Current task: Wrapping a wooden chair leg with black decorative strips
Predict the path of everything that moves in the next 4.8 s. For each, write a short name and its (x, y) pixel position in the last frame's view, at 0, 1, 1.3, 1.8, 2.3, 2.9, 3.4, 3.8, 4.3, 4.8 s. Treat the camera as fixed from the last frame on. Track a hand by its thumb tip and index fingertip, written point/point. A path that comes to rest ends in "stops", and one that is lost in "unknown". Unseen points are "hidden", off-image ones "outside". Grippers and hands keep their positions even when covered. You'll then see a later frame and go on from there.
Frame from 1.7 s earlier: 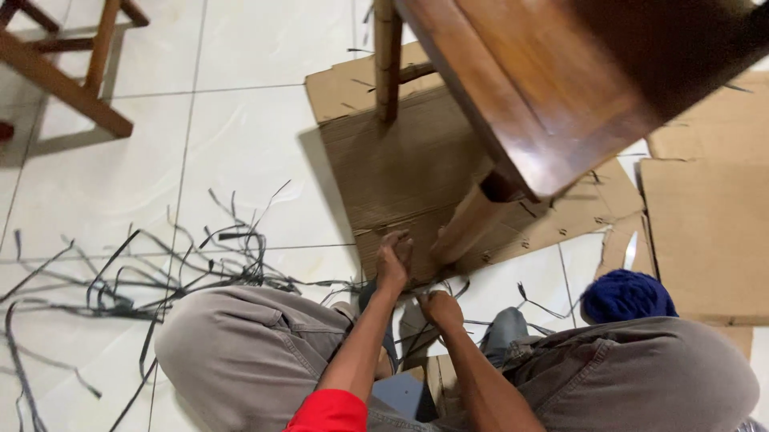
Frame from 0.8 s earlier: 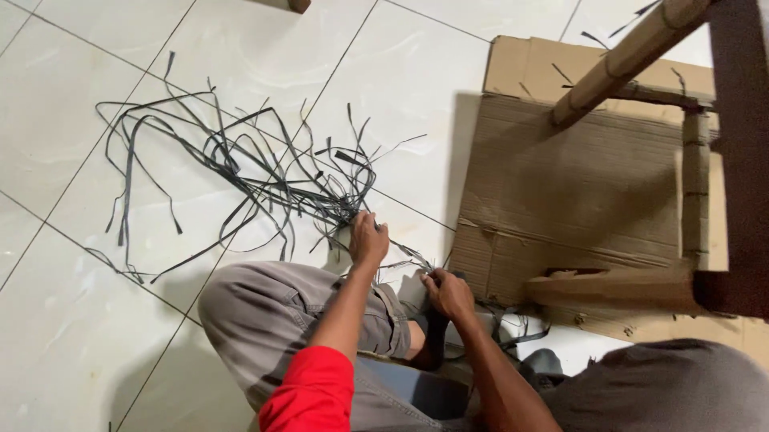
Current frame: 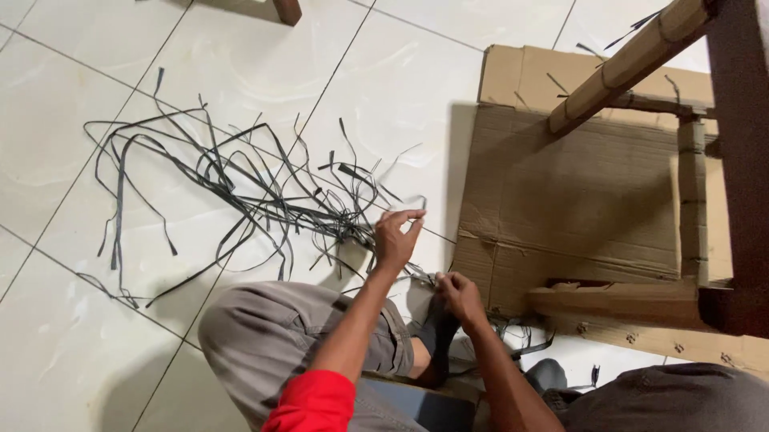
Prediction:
thin black plastic strip: (411, 246) (475, 245) (478, 220) (537, 240) (605, 337) (633, 372) (691, 346) (669, 323) (645, 295) (661, 293)
left hand: (417, 221)/(419, 212) (476, 213)/(474, 210) (485, 208)/(484, 209) (543, 254)/(538, 251) (653, 354)/(624, 291) (683, 333)/(658, 273) (676, 331)/(645, 277) (628, 322)/(645, 279) (622, 272)/(631, 265) (651, 265)/(662, 272)
right hand: (438, 276)/(437, 282) (479, 260)/(476, 261) (487, 273)/(484, 276) (547, 294)/(545, 279) (596, 366)/(587, 351) (620, 386)/(607, 375) (697, 371)/(715, 360) (698, 346)/(707, 351) (696, 336)/(706, 343) (702, 339)/(708, 344)

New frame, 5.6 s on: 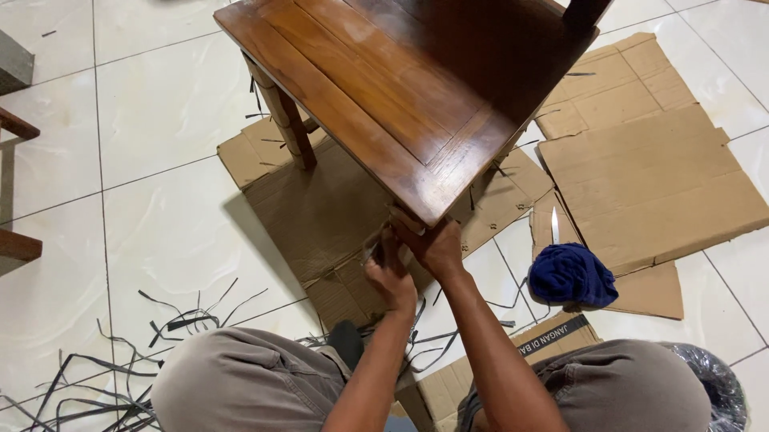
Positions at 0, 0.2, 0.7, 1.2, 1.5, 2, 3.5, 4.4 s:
thin black plastic strip: (379, 246) (380, 247) (386, 247) (394, 247) (401, 248) (405, 249) (399, 255) (410, 242)
left hand: (381, 235)/(390, 229) (386, 235)/(393, 234) (393, 234)/(400, 237) (402, 247)/(405, 244) (410, 248)/(405, 244) (408, 245)/(405, 245) (400, 260)/(400, 250) (407, 244)/(410, 245)
right hand: (395, 220)/(407, 221) (393, 221)/(407, 222) (429, 252)/(433, 231) (428, 246)/(425, 235) (427, 247)/(426, 246) (428, 253)/(419, 251) (397, 239)/(400, 240) (429, 251)/(416, 242)

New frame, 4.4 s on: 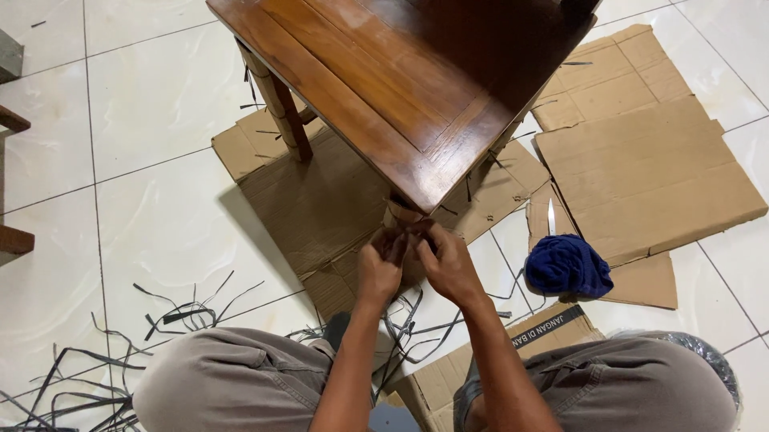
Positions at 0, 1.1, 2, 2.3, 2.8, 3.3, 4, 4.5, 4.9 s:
thin black plastic strip: (406, 235) (405, 235) (416, 226) (416, 226) (413, 233) (432, 226) (487, 268) (464, 268) (455, 262)
left hand: (403, 238)/(406, 238) (380, 226)/(394, 226) (396, 231)/(399, 226) (396, 233)/(399, 227) (401, 238)/(401, 235) (415, 238)/(382, 211) (419, 264)/(411, 271) (469, 253)/(466, 248) (459, 240)/(453, 235)
right hand: (425, 244)/(412, 236) (417, 244)/(415, 248) (425, 239)/(427, 230) (426, 238)/(425, 229) (425, 246)/(419, 241) (443, 228)/(447, 232) (503, 238)/(506, 240) (463, 263)/(465, 260) (454, 273)/(454, 268)

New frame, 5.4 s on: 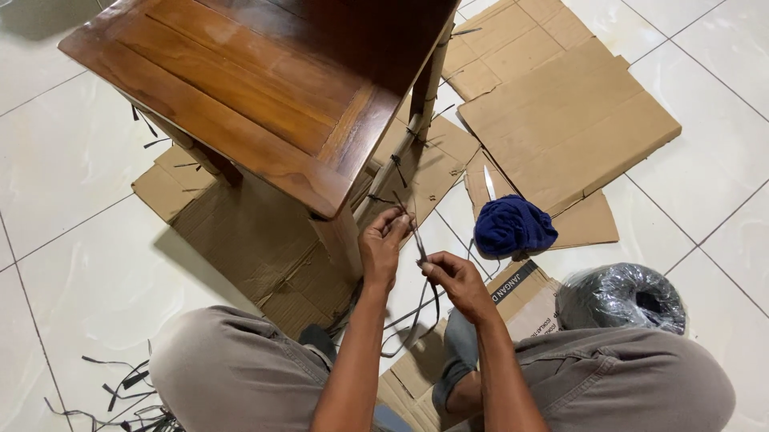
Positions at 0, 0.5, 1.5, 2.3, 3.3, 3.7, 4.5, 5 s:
thin black plastic strip: (421, 248) (438, 241) (437, 244) (440, 243) (425, 263) (413, 276) (427, 238) (441, 246)
left hand: (408, 219)/(405, 208) (444, 243)/(440, 240) (438, 242)/(435, 234) (436, 248)/(436, 245) (381, 226)/(383, 239) (386, 220)/(384, 219) (425, 246)/(426, 246) (423, 266)/(423, 264)
right hand: (425, 266)/(422, 264) (434, 257)/(439, 258) (436, 255)/(435, 257) (442, 252)/(440, 249) (496, 261)/(498, 261) (521, 282)/(518, 287) (435, 242)/(432, 238) (447, 227)/(449, 230)

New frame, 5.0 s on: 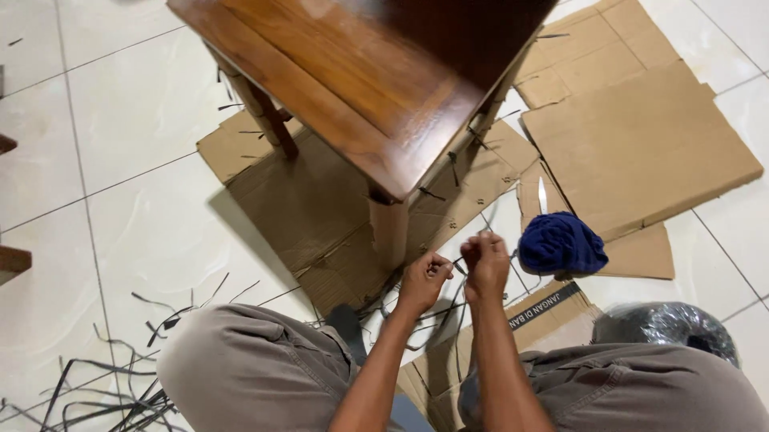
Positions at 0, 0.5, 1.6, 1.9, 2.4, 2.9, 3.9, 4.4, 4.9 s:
thin black plastic strip: (471, 250) (418, 217) (382, 215) (382, 215) (372, 206) (371, 220) (389, 234) (384, 240) (379, 239)
left hand: (450, 267)/(449, 265) (402, 229)/(375, 210) (392, 220)/(367, 192) (384, 219)/(371, 192) (357, 195)/(363, 191) (371, 214)/(373, 211) (386, 227)/(387, 225) (383, 234)/(383, 227) (376, 251)/(382, 235)
right hand: (481, 232)/(483, 235) (431, 219)/(424, 214) (385, 217)/(391, 209) (395, 226)/(394, 203) (390, 226)/(388, 195) (388, 207)/(394, 189) (404, 243)/(400, 246) (388, 265)/(388, 266) (382, 223)/(387, 230)

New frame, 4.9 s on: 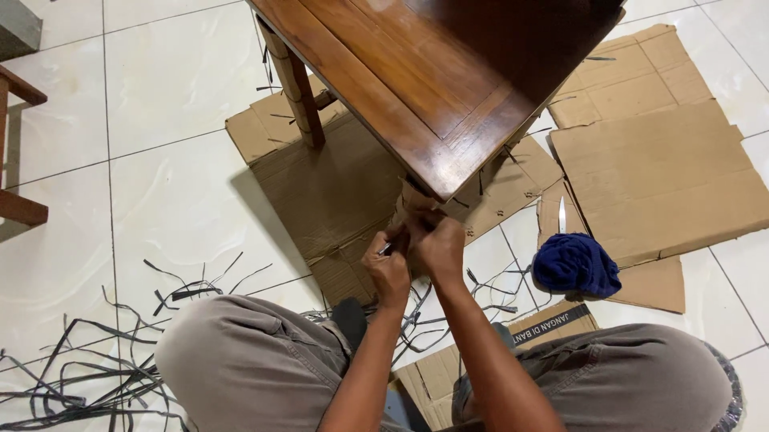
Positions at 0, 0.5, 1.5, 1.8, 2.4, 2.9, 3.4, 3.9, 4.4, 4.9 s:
thin black plastic strip: (402, 238) (410, 222) (416, 220) (412, 221) (414, 222) (415, 222) (417, 223) (412, 219) (416, 210) (415, 209)
left hand: (397, 249)/(405, 233) (399, 237)/(403, 237) (409, 246)/(403, 252) (403, 247)/(399, 244) (386, 219)/(402, 209) (390, 209)/(408, 210) (422, 243)/(406, 231) (383, 220)/(395, 214) (380, 204)/(391, 203) (389, 210)/(389, 199)
right hand: (408, 221)/(411, 229) (415, 222)/(409, 223) (428, 234)/(427, 231) (427, 237)/(424, 233) (426, 235)/(425, 232) (429, 234)/(424, 222) (432, 232)/(422, 226) (430, 229)/(426, 224) (440, 217)/(435, 219) (440, 217)/(431, 217)

